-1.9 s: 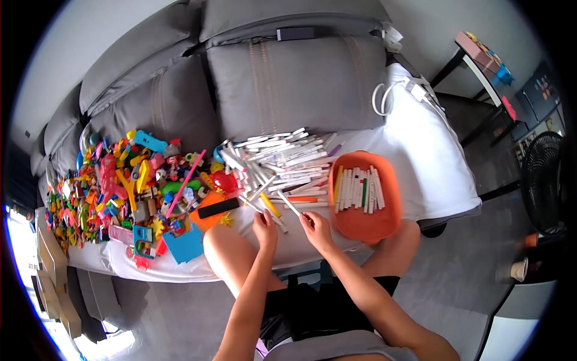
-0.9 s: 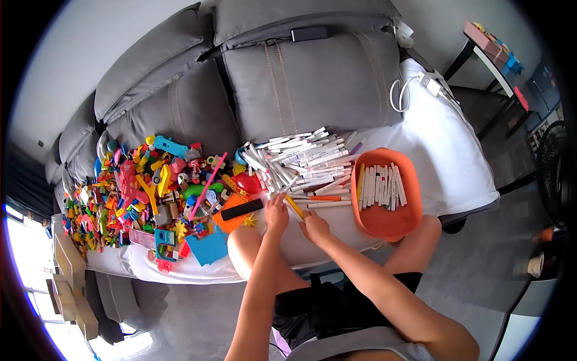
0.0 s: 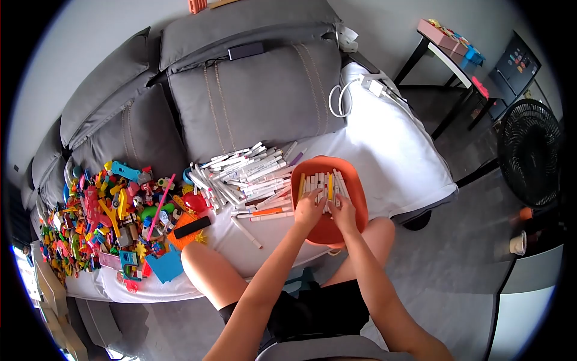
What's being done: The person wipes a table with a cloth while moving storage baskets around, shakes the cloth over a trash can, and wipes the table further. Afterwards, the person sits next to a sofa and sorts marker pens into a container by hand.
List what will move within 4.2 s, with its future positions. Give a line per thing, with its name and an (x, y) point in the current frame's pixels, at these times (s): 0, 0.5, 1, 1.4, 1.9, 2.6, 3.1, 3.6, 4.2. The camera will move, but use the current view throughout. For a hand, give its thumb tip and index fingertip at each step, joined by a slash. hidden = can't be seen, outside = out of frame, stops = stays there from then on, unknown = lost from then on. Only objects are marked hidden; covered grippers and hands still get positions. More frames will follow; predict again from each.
orange marker: (267, 212) (267, 212) (267, 212) (267, 212) (268, 213) (267, 221) (314, 189) (309, 192) (309, 192)
dark brown marker: hidden hidden hidden hidden hidden (207, 237) (207, 237) (202, 238) (231, 212)
white marker: (247, 233) (241, 237) (246, 219) (305, 189) hidden hidden hidden hidden hidden
white marker: (272, 217) (268, 217) (275, 215) (325, 187) hidden hidden hidden hidden hidden
white marker: hidden hidden hidden hidden hidden hidden (254, 227) (252, 224) (268, 197)
left hand: (323, 197)/(322, 190) (253, 240)/(246, 234) (257, 227)/(254, 219) (310, 203)/(309, 191) (263, 216)/(260, 202) (238, 230)/(234, 230) (308, 201)/(296, 188) (226, 245)/(220, 231) (243, 227)/(242, 215)
right hand: (331, 202)/(334, 195) (272, 223)/(271, 218) (274, 222)/(276, 222) (322, 191)/(331, 181) (269, 228)/(269, 216) (264, 222)/(263, 222) (316, 194)/(316, 185) (248, 236)/(250, 226) (273, 220)/(270, 207)

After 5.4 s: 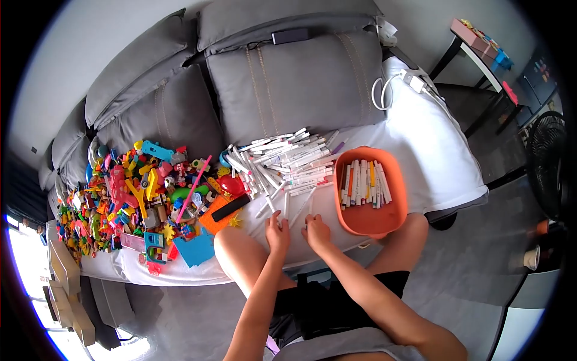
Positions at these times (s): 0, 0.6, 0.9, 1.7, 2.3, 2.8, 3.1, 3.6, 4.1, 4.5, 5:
white marker: (271, 206) (361, 172) hidden hidden hidden hidden hidden hidden hidden hidden hidden
white marker: (309, 212) (381, 180) hidden hidden hidden hidden hidden hidden hidden hidden hidden
white marker: (287, 207) (287, 207) (287, 207) (301, 195) hidden hidden hidden hidden hidden hidden hidden
white marker: (301, 208) (301, 208) (301, 208) (321, 194) hidden hidden hidden hidden hidden hidden hidden
white marker: (270, 200) (270, 200) (270, 200) (270, 200) (270, 200) (285, 203) (287, 194) (345, 175) (355, 181) hidden hidden
white marker: hidden hidden hidden hidden hidden (315, 188) (307, 193) (363, 175) hidden hidden hidden
left hand: (285, 220)/(280, 212) (376, 190)/(373, 175) (339, 194)/(341, 187) (313, 214)/(312, 207) (306, 204)/(307, 194) (286, 219)/(281, 216) (297, 211)/(290, 208) (342, 186)/(339, 174) (323, 166)/(325, 150) (302, 187)/(298, 175) (289, 205)/(283, 202)
right hand: (303, 230)/(307, 221) (379, 194)/(382, 186) (361, 198)/(361, 188) (328, 215)/(326, 209) (340, 199)/(338, 189) (307, 199)/(308, 198) (309, 203)/(310, 195) (359, 180)/(364, 170) (320, 189)/(318, 190) (308, 184)/(317, 176) (302, 209)/(311, 198)

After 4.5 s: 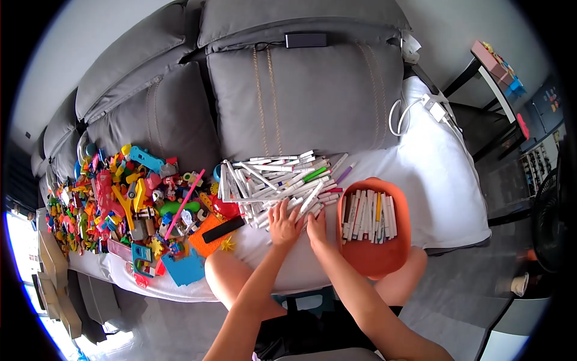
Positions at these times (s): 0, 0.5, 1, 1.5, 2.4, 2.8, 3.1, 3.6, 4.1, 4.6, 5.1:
white marker: hidden (286, 216) (369, 213) hidden hidden hidden hidden hidden hidden hidden hidden
white marker: hidden (309, 228) (386, 215) hidden hidden hidden hidden hidden hidden hidden hidden
white marker: hidden hidden hidden hidden (285, 240) (322, 213) hidden hidden hidden hidden hidden
white marker: hidden hidden hidden hidden (311, 237) (341, 230) hidden hidden hidden hidden hidden
white marker: hidden hidden hidden hidden hidden (274, 232) (274, 232) (267, 228) (344, 220) hidden hidden
white marker: hidden hidden hidden hidden hidden hidden (305, 230) (312, 231) (361, 224) hidden hidden
left hand: (302, 217)/(299, 204) (287, 236)/(281, 231) (370, 231)/(363, 218) (293, 238)/(294, 233) (287, 253)/(284, 250) (328, 231)/(322, 222) (335, 229)/(335, 221) (272, 243)/(271, 235) (339, 237)/(342, 228) (291, 234)/(293, 228) (283, 249)/(280, 242)
right hand: (309, 213)/(319, 203) (300, 239)/(311, 228) (384, 233)/(387, 222) (323, 248)/(320, 240) (308, 258)/(315, 242) (343, 254)/(348, 243) (353, 239)/(354, 233) (309, 251)/(309, 244) (358, 240)/(359, 233) (319, 240)/(318, 233) (291, 241)/(295, 235)

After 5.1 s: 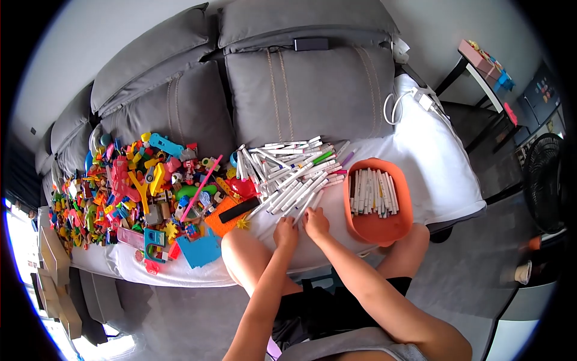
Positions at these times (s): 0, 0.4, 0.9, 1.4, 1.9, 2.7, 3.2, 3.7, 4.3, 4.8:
white marker: (302, 210) (309, 200) hidden hidden hidden hidden hidden hidden hidden hidden
white marker: (316, 202) (326, 211) hidden hidden hidden hidden hidden hidden hidden hidden
white marker: hidden hidden hidden (307, 199) (320, 230) hidden hidden hidden hidden hidden
white marker: hidden hidden hidden hidden hidden hidden (301, 205) (354, 185) hidden hidden
white marker: hidden hidden hidden hidden (320, 199) (320, 199) (322, 209) (372, 189) hidden hidden
white marker: hidden hidden hidden hidden (264, 205) (264, 205) (264, 205) (264, 205) (264, 205) (292, 210)
left hand: (296, 225)/(294, 220) (317, 222)/(311, 218) (341, 203)/(336, 194) (283, 210)/(277, 200) (300, 214)/(291, 216) (318, 203)/(319, 197) (298, 224)/(293, 221) (360, 202)/(354, 201) (296, 208)/(293, 199) (286, 219)/(287, 213)
right hand: (304, 217)/(307, 212) (326, 231)/(328, 225) (362, 205)/(363, 196) (295, 216)/(301, 204) (318, 226)/(322, 214) (345, 210)/(345, 200) (317, 227)/(320, 225) (376, 206)/(381, 195) (325, 209)/(323, 200) (308, 224)/(309, 213)

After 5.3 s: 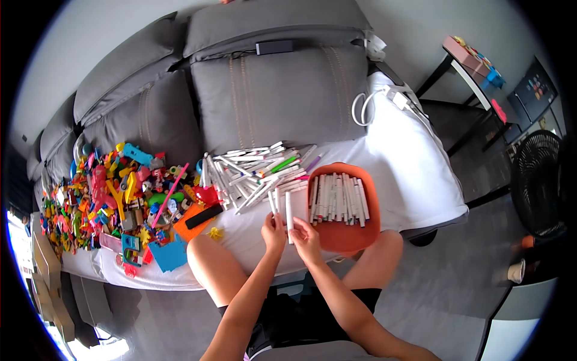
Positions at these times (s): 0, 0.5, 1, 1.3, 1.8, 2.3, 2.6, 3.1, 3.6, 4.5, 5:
white marker: (278, 200) (278, 200) (248, 218) (246, 217) (320, 190) hidden hidden hidden hidden hidden hidden
white marker: hidden hidden (281, 194) (268, 205) (335, 190) hidden hidden hidden hidden hidden hidden
white marker: hidden hidden hidden hidden hidden hidden hidden hidden (217, 181) (269, 183) hidden
white marker: hidden hidden hidden hidden hidden hidden hidden hidden (202, 156) (302, 191) hidden
left hand: (277, 213)/(275, 213) (300, 207)/(300, 198) (252, 232)/(256, 228) (251, 231)/(253, 225) (324, 207)/(325, 193) (247, 207)/(243, 192) (215, 171)/(198, 163) (243, 183)/(230, 171) (229, 196)/(220, 181) (276, 204)/(274, 190) (302, 208)/(302, 194)
right hand: (291, 232)/(294, 219) (327, 214)/(329, 203) (285, 203)/(285, 193) (277, 211)/(280, 211) (334, 198)/(334, 193) (273, 193)/(272, 180) (247, 170)/(249, 156) (238, 172)/(241, 157) (202, 158)/(201, 154) (308, 209)/(307, 203) (327, 212)/(327, 203)

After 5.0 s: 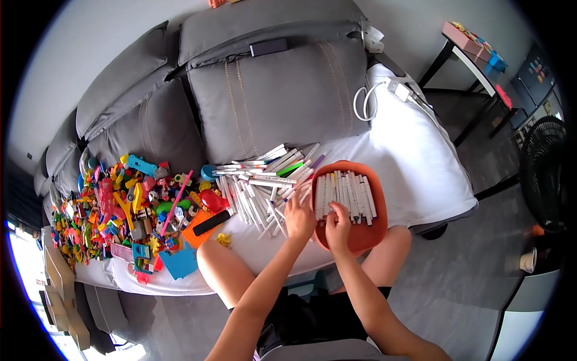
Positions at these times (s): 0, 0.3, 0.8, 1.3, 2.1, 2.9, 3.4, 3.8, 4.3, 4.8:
white marker: hidden (269, 224) (271, 221) (327, 196) hidden hidden hidden hidden hidden hidden
white marker: hidden (275, 215) (280, 206) (348, 195) hidden hidden hidden hidden hidden hidden
white marker with blue band: hidden hidden hidden hidden (279, 213) (279, 213) (279, 213) (266, 227) (328, 186) (353, 195)
white marker: hidden hidden hidden hidden (300, 204) (303, 202) (305, 202) (303, 194) (345, 194) hidden
left hand: (307, 209)/(306, 195) (268, 230)/(267, 224) (267, 236)/(264, 232) (330, 202)/(325, 194) (276, 241)/(273, 239) (305, 211)/(305, 207) (283, 233)/(280, 228) (273, 242)/(268, 241) (330, 207)/(324, 201) (286, 215)/(286, 207)
right hand: (332, 213)/(332, 203) (284, 230)/(285, 224) (281, 227)/(286, 228) (345, 209)/(350, 201) (286, 236)/(289, 229) (328, 214)/(328, 206) (294, 230)/(295, 220) (292, 212)/(297, 204) (345, 214)/(353, 202) (303, 219)/(300, 211)

